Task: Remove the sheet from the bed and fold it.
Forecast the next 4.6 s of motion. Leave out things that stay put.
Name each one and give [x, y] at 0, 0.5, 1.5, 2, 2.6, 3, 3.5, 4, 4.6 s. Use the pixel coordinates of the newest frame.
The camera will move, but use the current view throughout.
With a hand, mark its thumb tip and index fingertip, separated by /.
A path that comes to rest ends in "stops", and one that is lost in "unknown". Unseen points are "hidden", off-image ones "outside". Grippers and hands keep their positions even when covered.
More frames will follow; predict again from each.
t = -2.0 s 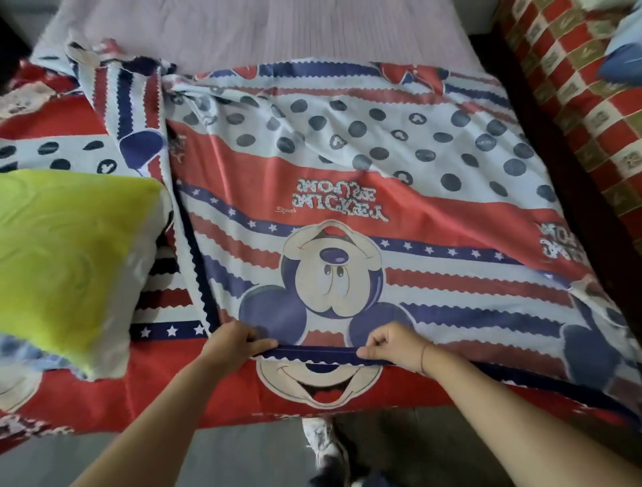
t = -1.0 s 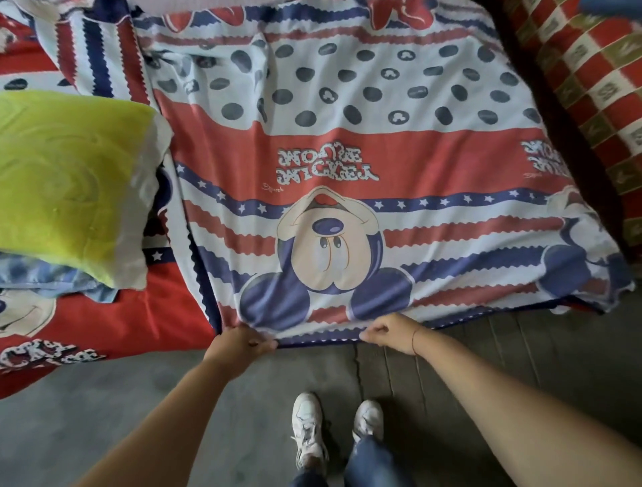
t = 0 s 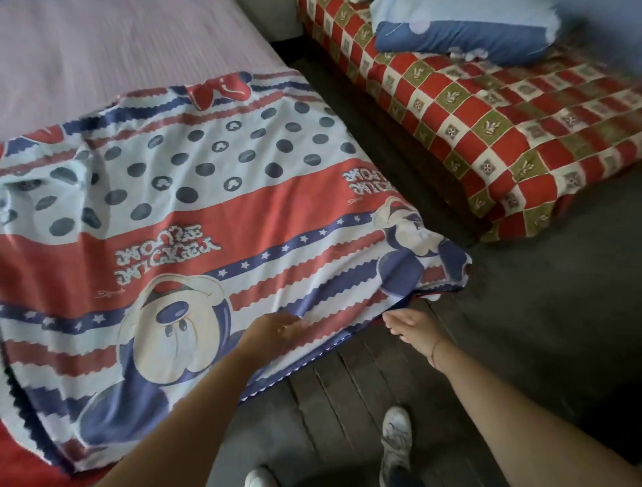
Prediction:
Mickey Mouse bed sheet: [191, 246] [271, 232] [280, 237] [202, 241] stops
left hand: [305, 321]/[304, 324] [402, 305]/[408, 321] [414, 309]/[422, 321] [407, 210]/[419, 224] [432, 122]/[433, 129] [389, 83]/[390, 87] [337, 38]/[338, 50] [291, 29]/[295, 39] [270, 38]/[272, 46]
right hand: [383, 315]/[381, 314] [450, 293]/[451, 302] [459, 299]/[458, 307] [455, 220]/[456, 218] [483, 102]/[471, 100] [435, 49]/[426, 47] [367, 24]/[362, 24] [305, 28]/[300, 33] [272, 34]/[264, 40]

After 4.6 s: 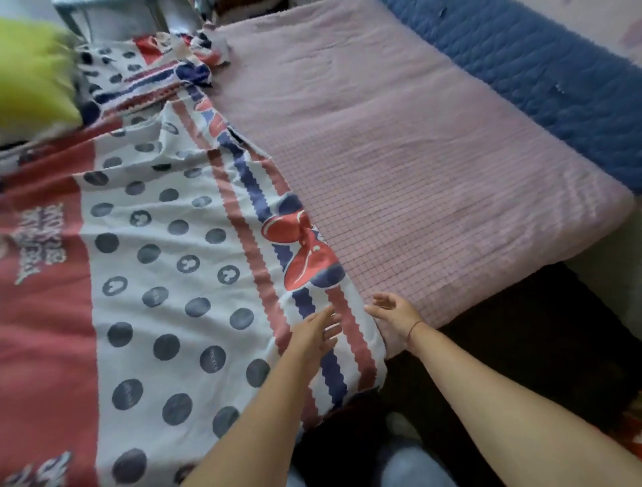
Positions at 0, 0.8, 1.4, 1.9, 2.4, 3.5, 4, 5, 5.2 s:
Mickey Mouse bed sheet: [160, 261] [160, 261] [218, 350] [237, 350] [190, 358] outside outside [105, 276] [105, 276]
left hand: [332, 304]/[337, 310] [361, 353]/[370, 350] [377, 357]/[388, 337] [368, 411]/[369, 409] outside outside outside outside outside
right hand: [364, 306]/[371, 296] [356, 318]/[358, 292] [367, 340]/[366, 339] [365, 337]/[360, 336] [298, 365]/[293, 363] outside outside outside outside

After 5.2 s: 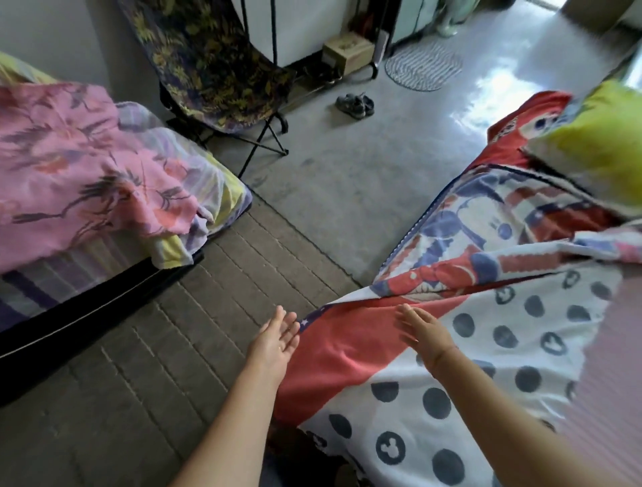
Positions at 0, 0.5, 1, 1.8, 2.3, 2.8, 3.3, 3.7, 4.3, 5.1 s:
Mickey Mouse bed sheet: [471, 291] [471, 291] [471, 291] [471, 291] [471, 291] [471, 291] [483, 289] [481, 292] [485, 279] [472, 280]
left hand: [282, 306]/[291, 311] [302, 200]/[307, 207] [375, 151]/[378, 156] [522, 131]/[518, 144] [597, 163]/[593, 172] [625, 200]/[615, 206] [624, 228]/[617, 236] [579, 220]/[563, 222] [541, 189]/[533, 184] [476, 167]/[475, 165]
right hand: [401, 306]/[394, 309] [410, 247]/[408, 248] [471, 245]/[468, 248] [552, 226]/[545, 231] [592, 239]/[579, 246] [592, 257]/[573, 268] [564, 207]/[563, 218] [585, 196]/[546, 203] [532, 178]/[521, 194] [451, 181]/[449, 181]

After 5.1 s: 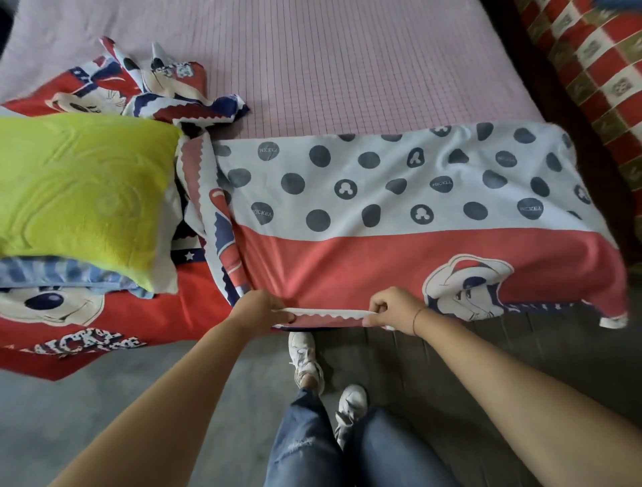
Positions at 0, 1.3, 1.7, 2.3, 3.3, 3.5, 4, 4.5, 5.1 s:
Mickey Mouse bed sheet: [331, 241] [282, 239] stops
yellow pillow: [80, 196] [80, 196] [80, 196] [87, 211] [98, 190] [104, 185] [193, 188] [304, 183] [416, 193]
left hand: [292, 314]/[281, 319] [59, 263]/[68, 265] outside outside outside outside [5, 197]/[32, 220] [221, 195]/[216, 210] [448, 188]/[426, 206]
right hand: [359, 321]/[374, 321] [166, 224]/[192, 208] [49, 192]/[96, 171] outside/[34, 116] outside outside [26, 81]/[45, 75] [237, 78]/[234, 75] [448, 111]/[448, 110]

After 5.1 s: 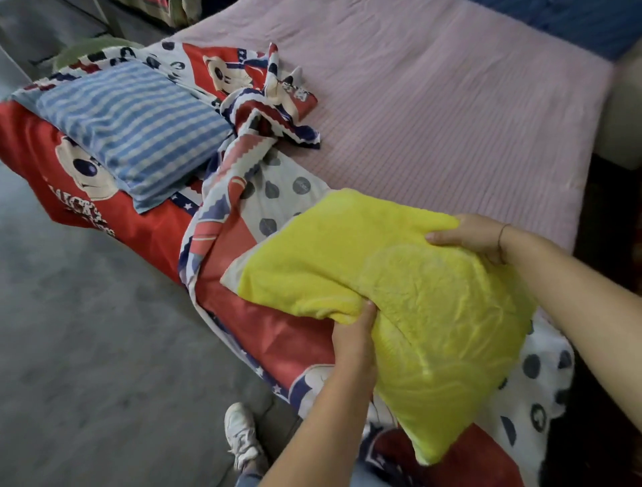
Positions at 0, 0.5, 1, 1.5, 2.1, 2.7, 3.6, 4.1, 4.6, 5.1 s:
yellow pillow: [396, 296] [369, 315] [374, 299] stops
blue checked pillow: [130, 125] [130, 125] [130, 125] [130, 125] [130, 125] [149, 138] [160, 144] [269, 234] [384, 273] [424, 295]
left hand: [377, 298]/[361, 301] [383, 325]/[352, 357] [274, 285]/[265, 311] [74, 204]/[91, 234] [58, 120]/[74, 153] [92, 95]/[97, 134] [77, 118]/[84, 134] [183, 216]/[187, 229] [334, 272]/[328, 285] [418, 320]/[409, 321]
right hand: [423, 240]/[427, 241] [422, 306]/[445, 266] [346, 246]/[373, 206] [156, 164]/[192, 127] [130, 91]/[170, 86] [147, 91]/[181, 95] [120, 62]/[142, 64] [237, 149]/[251, 149] [383, 203]/[393, 201] [455, 239]/[455, 233]

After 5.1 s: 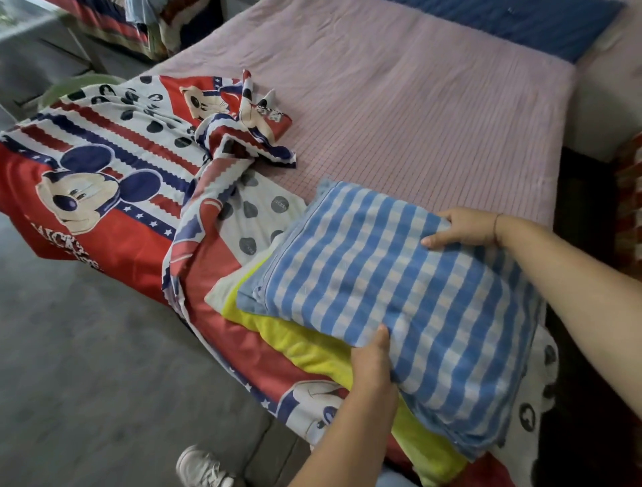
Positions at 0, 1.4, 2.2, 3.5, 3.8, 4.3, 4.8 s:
Mickey Mouse bed sheet: [196, 216] [196, 216] [196, 216] [196, 216] [212, 208] [204, 208] [205, 211]
blue checked pillow: [401, 301] [349, 241] stops
left hand: [389, 327]/[383, 329] outside/[9, 225] outside [106, 75]/[110, 81] [121, 80]/[126, 88] [137, 98]/[137, 102] [167, 106]/[168, 118]
right hand: [417, 245]/[419, 239] [115, 182]/[149, 174] [33, 86]/[74, 88] [181, 114]/[207, 127] [179, 125]/[188, 131] [186, 126]/[166, 129] [172, 134]/[171, 130]

